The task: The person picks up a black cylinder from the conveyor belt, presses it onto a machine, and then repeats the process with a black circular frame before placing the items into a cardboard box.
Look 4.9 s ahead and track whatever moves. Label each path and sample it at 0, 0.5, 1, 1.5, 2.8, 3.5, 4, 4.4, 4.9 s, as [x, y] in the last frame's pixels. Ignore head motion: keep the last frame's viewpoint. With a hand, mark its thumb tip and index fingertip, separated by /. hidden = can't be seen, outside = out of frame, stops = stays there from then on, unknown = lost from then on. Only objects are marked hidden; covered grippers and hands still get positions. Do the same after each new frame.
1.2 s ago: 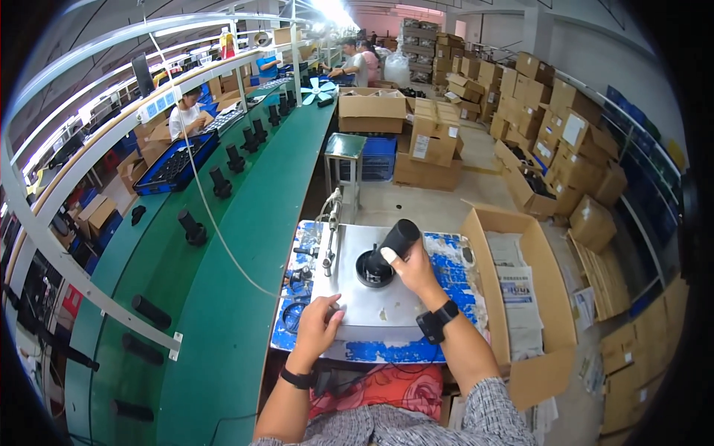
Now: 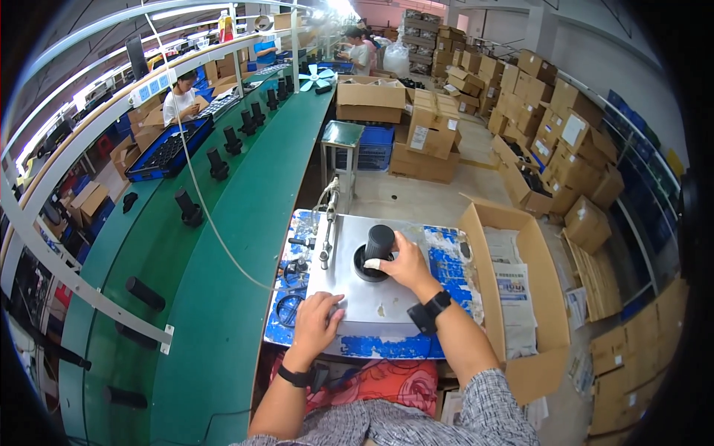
black cylinder: [379, 244] [380, 244] [376, 246] [433, 235] [180, 217] stops
black circular frame: [371, 264] [371, 264] [371, 264] [365, 257] [186, 232] stops
black cylinder: [145, 293] [145, 293] [145, 293] [145, 293] [157, 276] [218, 295] stops
black cylinder: [136, 336] [136, 336] [136, 336] [136, 336] [136, 336] [176, 331] [204, 327] [226, 333] [247, 338]
right hand: [371, 263]/[382, 240] [370, 261]/[386, 244] [368, 262]/[383, 240] [387, 258]/[402, 214] [354, 313]/[353, 306] [355, 310]/[354, 303] [301, 319]/[294, 310] [332, 373]/[326, 364] [461, 220]/[460, 209]

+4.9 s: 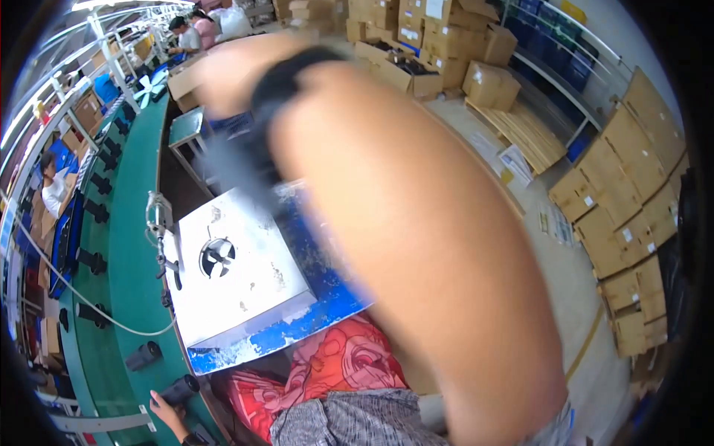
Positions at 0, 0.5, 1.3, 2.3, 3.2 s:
newspaper sheet: [408, 193] [408, 193] [421, 195] [393, 180] [517, 187]
left hand: [152, 397]/[153, 401] [186, 386]/[162, 386] [189, 389]/[164, 390] unknown
right hand: [261, 158]/[259, 145] [458, 235]/[461, 228] [452, 202]/[448, 205] [416, 234]/[421, 236] [566, 263]/[566, 257]

